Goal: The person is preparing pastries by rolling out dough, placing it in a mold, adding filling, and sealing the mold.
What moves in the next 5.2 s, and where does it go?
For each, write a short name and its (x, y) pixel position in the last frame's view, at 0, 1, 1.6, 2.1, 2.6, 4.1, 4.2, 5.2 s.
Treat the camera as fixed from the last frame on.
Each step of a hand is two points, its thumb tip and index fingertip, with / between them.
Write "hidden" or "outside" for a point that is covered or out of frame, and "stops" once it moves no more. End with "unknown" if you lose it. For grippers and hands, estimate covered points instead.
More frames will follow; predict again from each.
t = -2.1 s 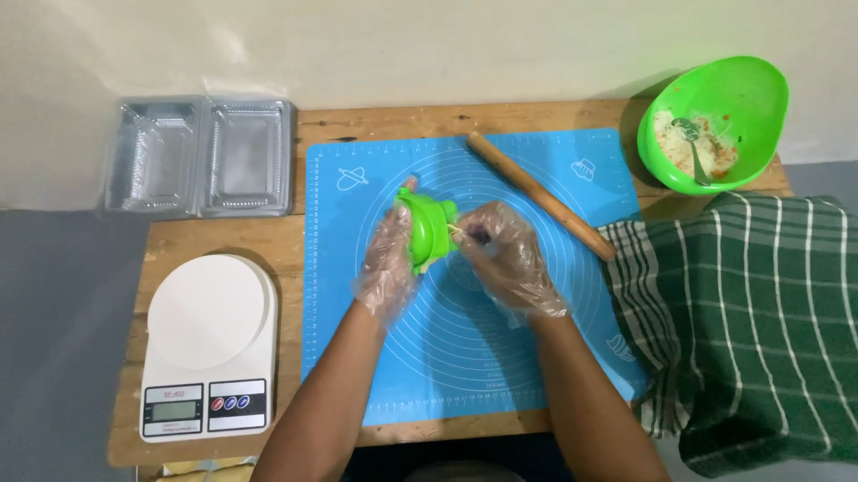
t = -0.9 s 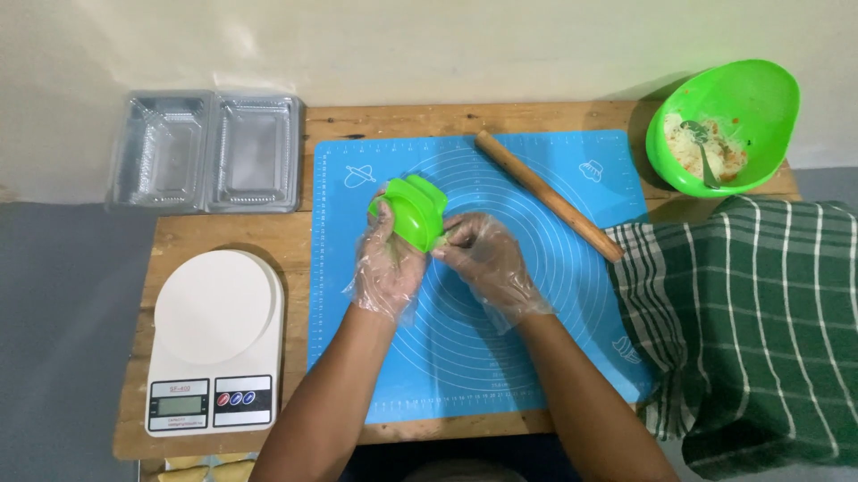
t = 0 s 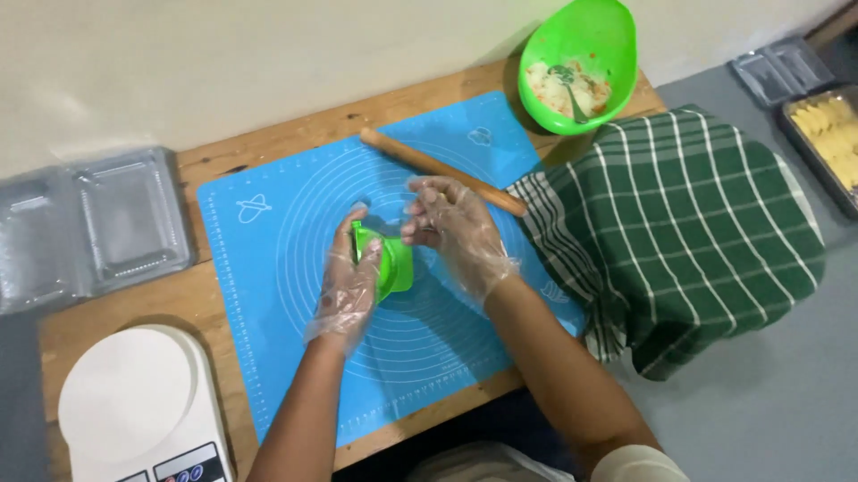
green plastic pastry mold: (386, 264) (377, 254) (377, 254) (377, 254) (377, 254) (377, 254) (377, 254) (309, 252)
green checked towel: (677, 234) (677, 234) (667, 240) (667, 239) (675, 239) (606, 242) stops
left hand: (375, 239)/(366, 205) (534, 309)/(528, 288) (642, 310)/(593, 304) (621, 312)/(613, 296) (632, 319)/(617, 314) (420, 334)/(448, 321) (413, 292)/(415, 263) (279, 247)/(260, 217)
right hand: (419, 197)/(414, 185) (608, 360)/(602, 358) (543, 407)/(557, 379) outside (484, 27)/outside (522, 356)/(534, 353) (454, 339)/(468, 323) (344, 235)/(340, 231)

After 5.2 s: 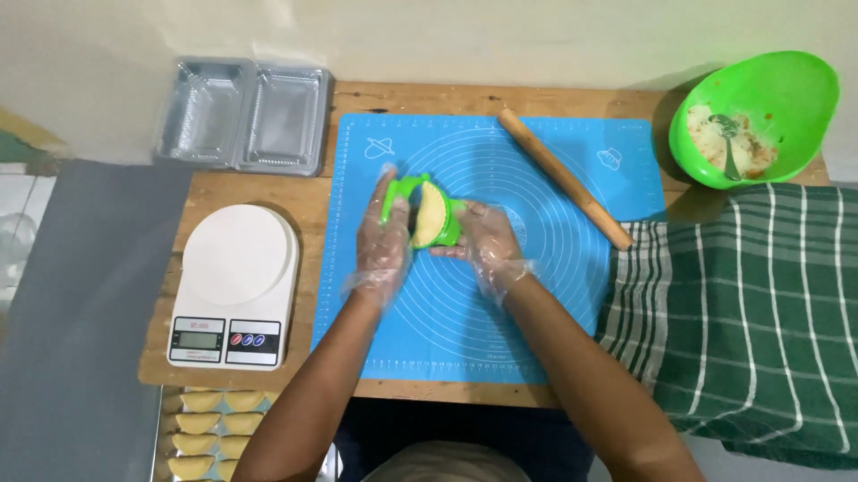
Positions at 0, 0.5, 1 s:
left hand: (401, 197)/(394, 165) (410, 219)/(398, 198) (437, 227)/(420, 205)

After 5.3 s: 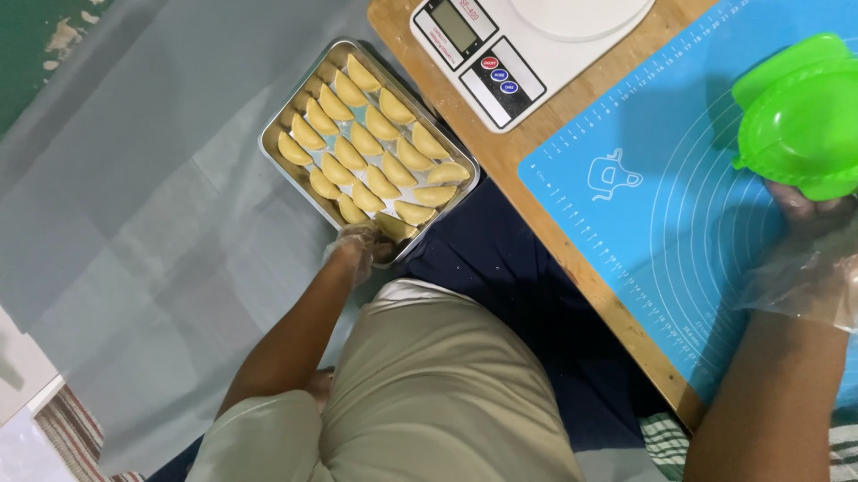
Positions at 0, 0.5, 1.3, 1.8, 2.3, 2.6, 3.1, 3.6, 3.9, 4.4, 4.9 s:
green plastic pastry mold: hidden outside (801, 138) (793, 132) (763, 158) (790, 152) (823, 140) (830, 148) (836, 129) (850, 120) (856, 134)
left hand: (363, 235)/(372, 233) (272, 130)/(287, 125) (839, 117)/outside (811, 94)/(842, 56) (822, 127)/outside (844, 112)/outside (597, 10)/(652, 47) (299, 194)/(290, 180) (355, 232)/(347, 228) (347, 221)/(331, 241) (372, 270)/(351, 248)

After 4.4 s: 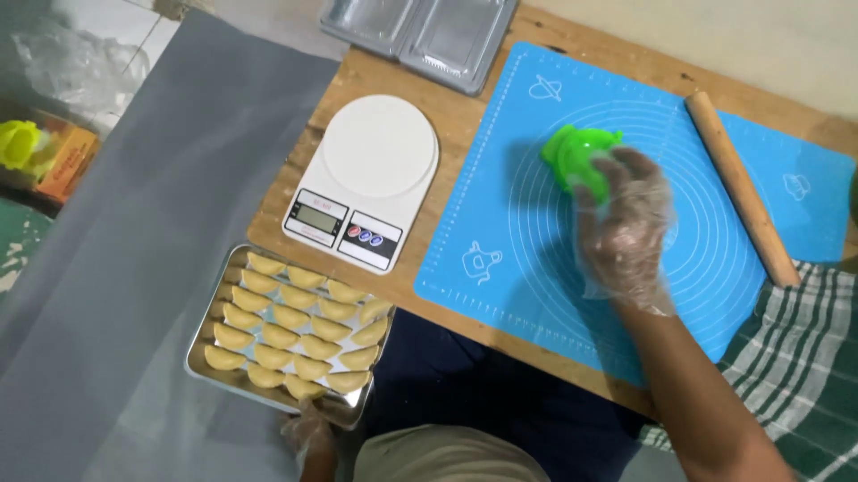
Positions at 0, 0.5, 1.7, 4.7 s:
clear plastic clamshell container: (416, 29) (416, 29) (416, 29) (435, 27)
left hand: (300, 396)/(293, 424) (345, 430)/(316, 420) (296, 405)/(296, 405) (386, 45)/(399, 41)
right hand: (577, 181)/(602, 156) (454, 116)/(469, 88) (461, 92)/(457, 91) (518, 107)/(531, 113)

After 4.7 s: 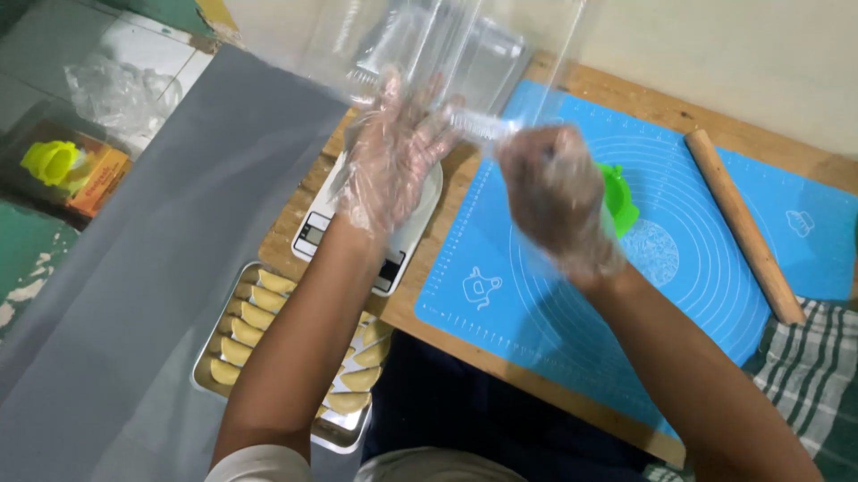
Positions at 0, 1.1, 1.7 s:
clear plastic clamshell container: (442, 60) (522, 364) (564, 364)
left hand: (393, 77)/(408, 72) (334, 468)/outside (351, 471)/outside
right hand: (515, 135)/(528, 141) (593, 348)/(600, 342) (663, 366)/(676, 346)

